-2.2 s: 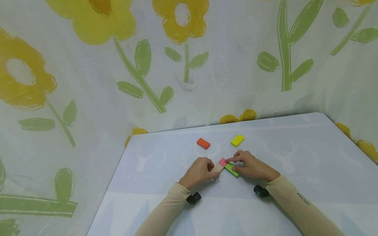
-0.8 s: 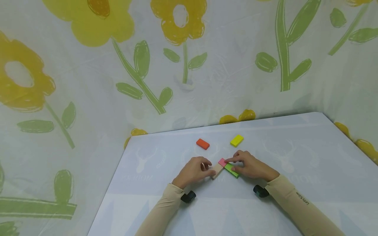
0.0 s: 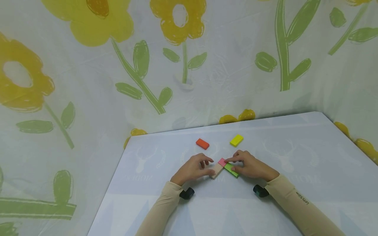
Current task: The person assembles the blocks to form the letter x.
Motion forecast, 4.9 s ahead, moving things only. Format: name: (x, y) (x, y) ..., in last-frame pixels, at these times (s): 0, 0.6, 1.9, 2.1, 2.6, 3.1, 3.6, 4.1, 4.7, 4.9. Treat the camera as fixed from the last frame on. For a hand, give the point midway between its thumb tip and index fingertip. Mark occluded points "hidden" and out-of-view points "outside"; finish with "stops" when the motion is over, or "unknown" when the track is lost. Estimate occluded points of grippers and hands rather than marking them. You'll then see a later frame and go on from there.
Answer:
right hand: (227, 167) (228, 167) (228, 166) (228, 166) (229, 163) (238, 154) (244, 143) (245, 139) (242, 137) (242, 137)

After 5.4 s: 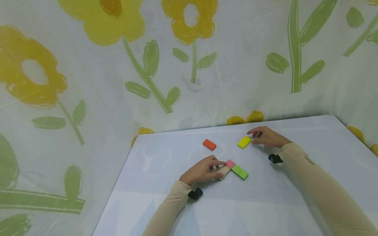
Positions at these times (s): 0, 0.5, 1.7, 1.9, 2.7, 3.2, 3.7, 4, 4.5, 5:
yellow rectangular block: (245, 142) (244, 142) (244, 143) (245, 143) (247, 144) (247, 145) (246, 147) (246, 148) (245, 150) (244, 150)
right hand: (249, 139) (247, 140) (248, 143) (248, 143) (250, 144) (250, 145) (249, 147) (249, 148) (248, 149) (247, 150)

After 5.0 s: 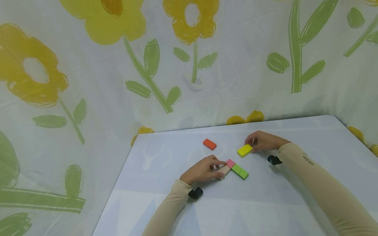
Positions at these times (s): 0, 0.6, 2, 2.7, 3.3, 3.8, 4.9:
yellow rectangular block: (245, 150) (243, 152) (240, 154) (239, 156) stops
right hand: (247, 150) (245, 151) (242, 154) (241, 155) stops

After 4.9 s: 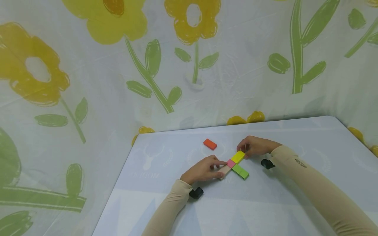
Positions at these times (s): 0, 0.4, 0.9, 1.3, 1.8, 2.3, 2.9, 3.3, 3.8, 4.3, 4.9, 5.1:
right hand: (239, 156) (239, 156) (239, 156) (239, 155) (241, 153) (242, 152) (243, 156) (242, 160) (242, 162) (241, 164) stops

